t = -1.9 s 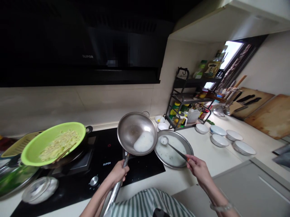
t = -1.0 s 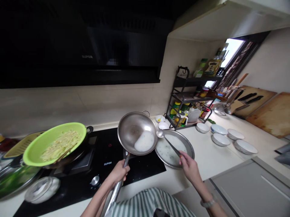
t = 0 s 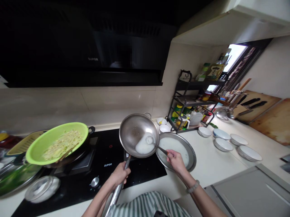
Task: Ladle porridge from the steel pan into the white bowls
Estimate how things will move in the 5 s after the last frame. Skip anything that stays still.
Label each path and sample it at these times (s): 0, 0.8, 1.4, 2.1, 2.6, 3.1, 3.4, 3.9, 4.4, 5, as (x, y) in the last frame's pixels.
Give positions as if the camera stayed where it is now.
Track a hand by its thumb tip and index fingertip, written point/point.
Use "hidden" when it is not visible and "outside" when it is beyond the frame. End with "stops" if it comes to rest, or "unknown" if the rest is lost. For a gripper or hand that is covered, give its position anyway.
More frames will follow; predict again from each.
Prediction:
steel ladle with dark handle: (158, 146) (177, 151) (174, 147) (158, 148) (159, 149) (172, 150) (181, 153) (174, 149) (156, 152) (159, 151)
right hand: (168, 153)/(165, 151) (188, 162)/(185, 159) (185, 162)/(181, 156) (167, 154)/(164, 153) (169, 156)/(167, 154) (184, 160)/(182, 157) (192, 167)/(188, 162) (187, 163)/(182, 159) (165, 158)/(161, 156) (170, 158)/(167, 156)

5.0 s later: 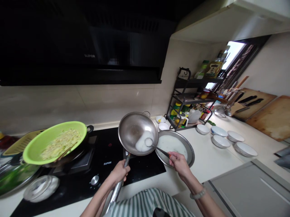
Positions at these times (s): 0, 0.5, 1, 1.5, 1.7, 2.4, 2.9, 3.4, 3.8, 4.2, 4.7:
steel ladle with dark handle: (158, 149) (162, 149) (181, 151) (176, 147) (164, 144) (159, 145) (162, 147) (181, 153) (171, 147) (156, 143) (158, 141)
right hand: (169, 155)/(166, 153) (175, 157)/(173, 155) (191, 166)/(187, 161) (187, 161)/(183, 157) (174, 156)/(169, 151) (168, 152)/(166, 150) (174, 155)/(172, 152) (191, 167)/(188, 162) (182, 163)/(178, 157) (164, 151)/(160, 147) (165, 144)/(162, 141)

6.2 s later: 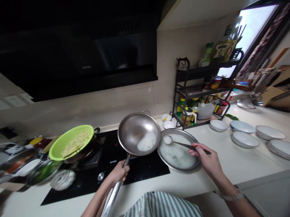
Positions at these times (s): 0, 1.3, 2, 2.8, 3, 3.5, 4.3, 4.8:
steel ladle with dark handle: (183, 145) (160, 141) (164, 141) (182, 144) (188, 146) (187, 146) (162, 140) (166, 142)
right hand: (193, 145)/(191, 145) (165, 146)/(162, 145) (172, 139)/(171, 139) (192, 145)/(192, 145) (196, 155)/(194, 152) (201, 152)/(198, 150) (168, 139)/(167, 139) (175, 140)/(174, 141)

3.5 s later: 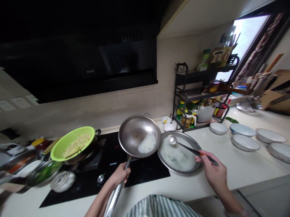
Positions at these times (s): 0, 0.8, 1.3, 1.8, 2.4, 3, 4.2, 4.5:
steel ladle with dark handle: (187, 148) (162, 142) (165, 144) (180, 147) (188, 150) (163, 141) (171, 142) (183, 145)
right hand: (201, 153)/(198, 151) (168, 141)/(167, 141) (174, 142)/(174, 142) (191, 145)/(192, 147) (196, 162)/(192, 159) (168, 142)/(166, 141) (180, 139)/(180, 141) (194, 142)/(193, 144)

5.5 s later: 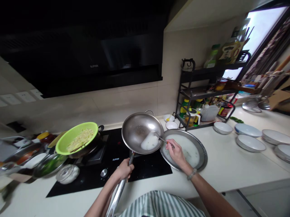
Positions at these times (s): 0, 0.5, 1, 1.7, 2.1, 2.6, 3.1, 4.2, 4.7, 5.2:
steel ladle with dark handle: (163, 140) (168, 141) (169, 141) (177, 141) (194, 149) (180, 140) (164, 140) (186, 144) (197, 144) (175, 140)
right hand: (168, 142)/(166, 142) (176, 138)/(175, 139) (176, 139)/(175, 140) (190, 140)/(190, 141) (204, 153)/(200, 152) (192, 147)/(187, 144) (171, 138)/(170, 139) (201, 143)/(200, 145) (206, 162)/(201, 157) (187, 143)/(183, 142)

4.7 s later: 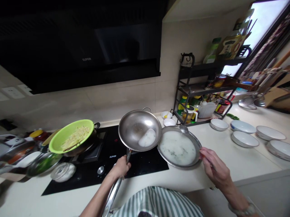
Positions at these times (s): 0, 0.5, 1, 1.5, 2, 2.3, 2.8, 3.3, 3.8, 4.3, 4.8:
steel ladle with dark handle: (193, 141) (172, 137) (162, 138) (164, 138) (169, 139) (184, 142) (190, 142) (174, 138) (162, 138) (165, 139) (184, 141)
right hand: (202, 158)/(197, 153) (184, 140)/(180, 139) (169, 136)/(168, 137) (172, 136)/(172, 137) (180, 137)/(181, 138) (197, 142)/(196, 143) (196, 159)/(191, 153) (184, 141)/(182, 140) (169, 136)/(168, 137) (175, 137)/(176, 138) (199, 142)/(199, 142)

